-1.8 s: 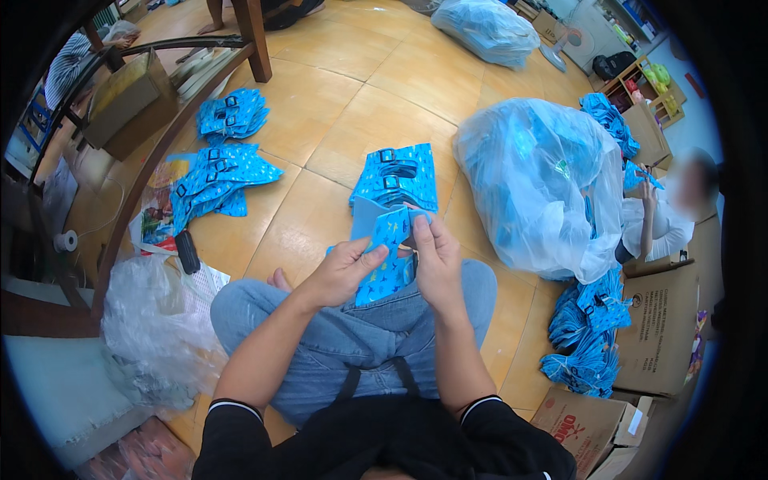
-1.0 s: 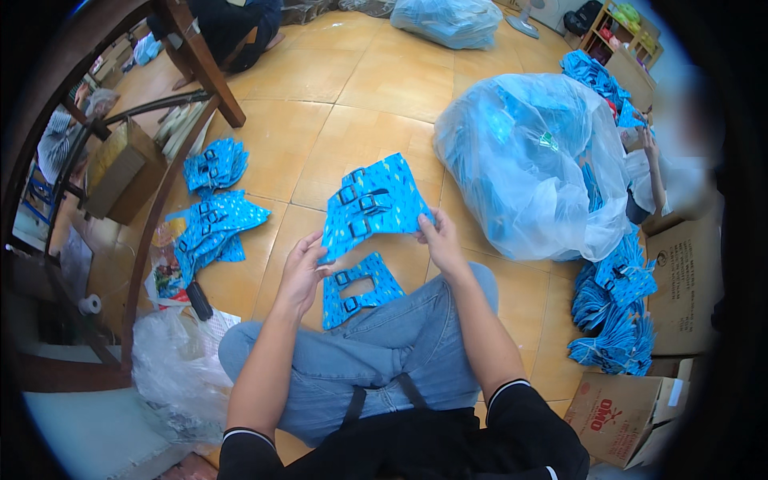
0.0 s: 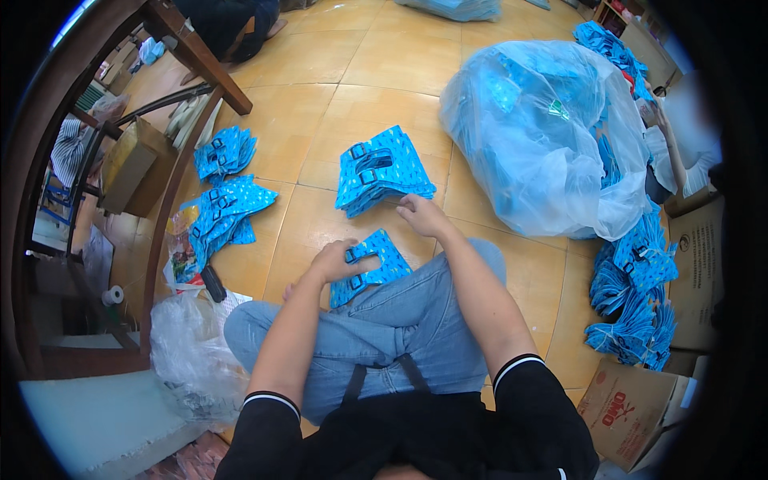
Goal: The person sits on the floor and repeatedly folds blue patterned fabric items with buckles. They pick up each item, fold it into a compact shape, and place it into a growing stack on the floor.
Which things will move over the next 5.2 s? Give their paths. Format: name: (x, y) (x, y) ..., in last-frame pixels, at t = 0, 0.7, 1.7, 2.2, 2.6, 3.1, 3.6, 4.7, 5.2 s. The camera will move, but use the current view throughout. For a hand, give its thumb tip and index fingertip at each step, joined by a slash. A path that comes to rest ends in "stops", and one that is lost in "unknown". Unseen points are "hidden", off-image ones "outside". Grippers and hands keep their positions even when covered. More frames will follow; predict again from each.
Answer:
blue patterned fabric piece with buckles: (371, 265) (347, 256) (338, 264) (361, 226) (354, 213) (349, 213) (349, 210) (338, 211) (305, 203)
left hand: (354, 254)/(350, 242) (356, 251)/(368, 222) unknown
right hand: (399, 210)/(405, 202) (350, 246)/(353, 230) (353, 247)/(352, 241) (388, 214)/(387, 196) (382, 211)/(401, 180) (394, 208)/(401, 203) (396, 204)/(403, 202) (393, 206)/(389, 198) (373, 222)/(381, 198)

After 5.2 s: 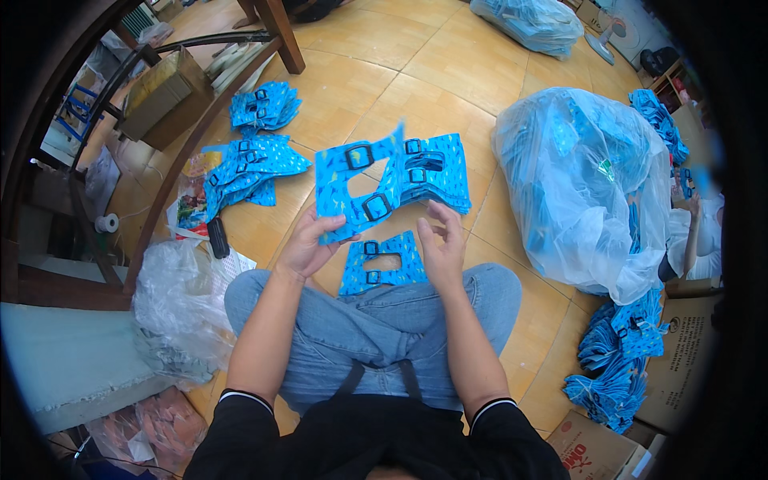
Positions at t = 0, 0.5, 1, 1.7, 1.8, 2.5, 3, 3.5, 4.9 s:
blue patterned fabric piece with buckles: (360, 186) (374, 228) (369, 220) (369, 261) (373, 273) (382, 249) (393, 239) (375, 254) (363, 277)
left hand: (341, 217)/(346, 197) (374, 250)/(388, 222) (364, 254)/(382, 219) (362, 231)/(382, 229) (364, 236)/(383, 233) (325, 203)/(361, 220) (352, 236)/(366, 208) (376, 256)/(370, 213) (364, 278)/(350, 243)
right hand: (416, 224)/(429, 202) (401, 238)/(406, 231) (420, 236)/(417, 225) (370, 251)/(384, 218) (380, 242)/(384, 224) (445, 244)/(442, 232) (476, 241)/(489, 220) (399, 274)/(413, 260) (446, 269)/(447, 264)

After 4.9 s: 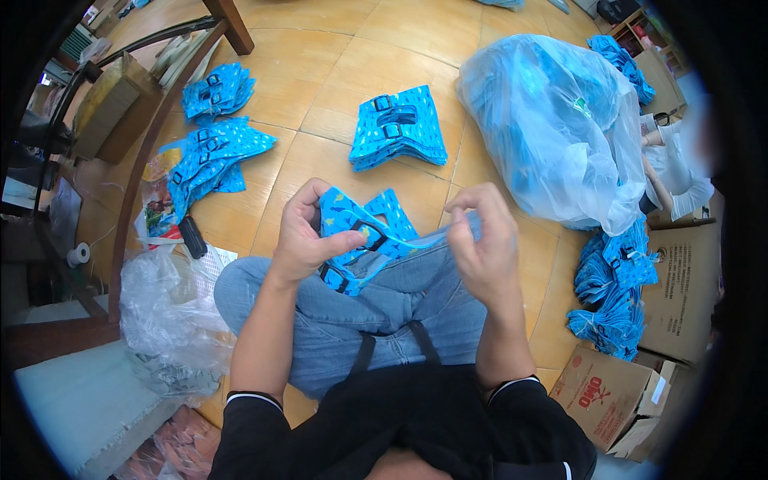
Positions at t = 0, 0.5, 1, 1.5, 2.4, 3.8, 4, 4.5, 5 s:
blue patterned fabric piece with buckles: (364, 240) (362, 243) (367, 244) (365, 247) (371, 249) (368, 225) (361, 193) (403, 115) (400, 116)
left hand: (365, 240)/(342, 207) (371, 252)/(351, 215) (381, 263)/(366, 224) (386, 269)/(370, 232) (389, 270)/(376, 234) (342, 188)/(334, 182) (321, 176)/(320, 173) (362, 117)/(345, 110) (365, 226)/(364, 204)
right hand: (450, 216)/(451, 211) (417, 245)/(412, 235) (415, 233)/(419, 223) (406, 246)/(408, 240) (406, 239)/(406, 229) (442, 196)/(418, 184) (412, 210)/(399, 198) (443, 133)/(451, 125) (449, 144)/(455, 136)

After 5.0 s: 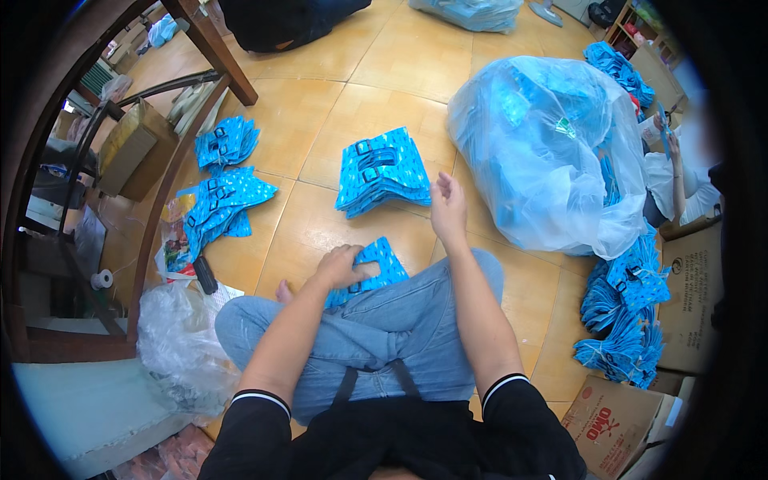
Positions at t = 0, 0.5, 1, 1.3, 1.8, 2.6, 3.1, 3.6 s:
blue patterned fabric piece with buckles: (371, 269) (342, 253) (348, 237) (318, 215) (320, 217) (311, 236) (284, 247) (280, 248)
left hand: (359, 268)/(359, 247) (336, 245)/(327, 215) (329, 235)/(340, 231) (297, 222)/(307, 223) (275, 225)/(304, 220) (332, 258)/(332, 227) (325, 268)/(320, 236) (324, 268)/(317, 239)
right hand: (431, 185)/(439, 176) (371, 247)/(375, 226) (404, 223)/(399, 208) (403, 219)/(400, 213) (398, 223)/(393, 222) (366, 261)/(385, 223) (343, 274)/(351, 230) (351, 264)/(357, 229)

